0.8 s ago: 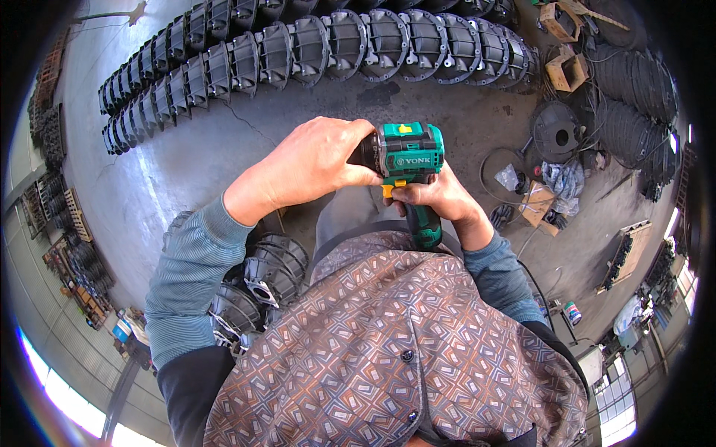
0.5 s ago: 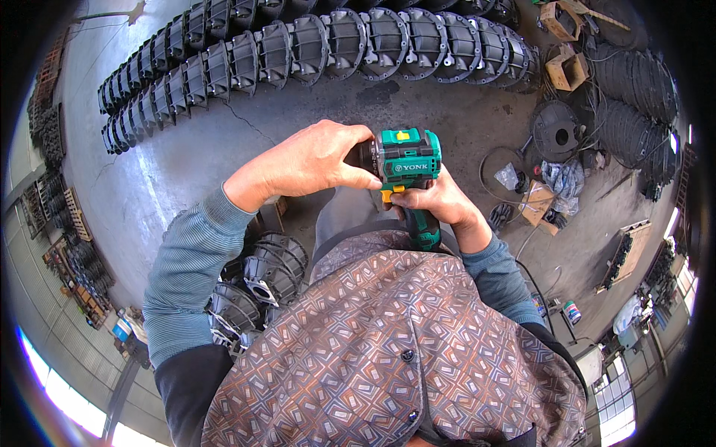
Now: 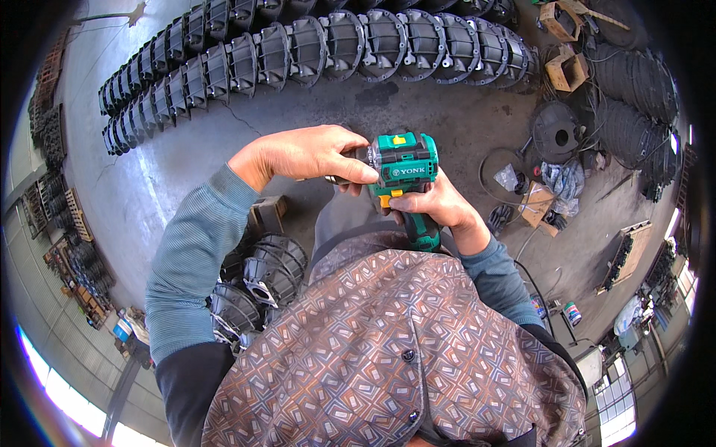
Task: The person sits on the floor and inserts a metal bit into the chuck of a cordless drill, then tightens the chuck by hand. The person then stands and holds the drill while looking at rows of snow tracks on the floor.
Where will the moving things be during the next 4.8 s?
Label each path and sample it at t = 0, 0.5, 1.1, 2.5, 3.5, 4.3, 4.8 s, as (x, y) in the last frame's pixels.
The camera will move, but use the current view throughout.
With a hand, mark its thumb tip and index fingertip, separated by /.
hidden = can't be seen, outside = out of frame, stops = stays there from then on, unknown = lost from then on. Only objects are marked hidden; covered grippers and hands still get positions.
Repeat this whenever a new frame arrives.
green cordless drill with metal bit: (406, 174) (418, 163) (441, 144) (457, 87) (449, 79) stops
left hand: (380, 179)/(369, 178) (378, 175)/(377, 126) (400, 121)/(391, 78) (388, 173)/(382, 166) stops
right hand: (392, 203)/(382, 186) (404, 189)/(393, 171) (432, 158)/(413, 151) (446, 95)/(448, 97) (440, 87)/(443, 91) (446, 87)/(450, 87) (448, 83)/(453, 82)

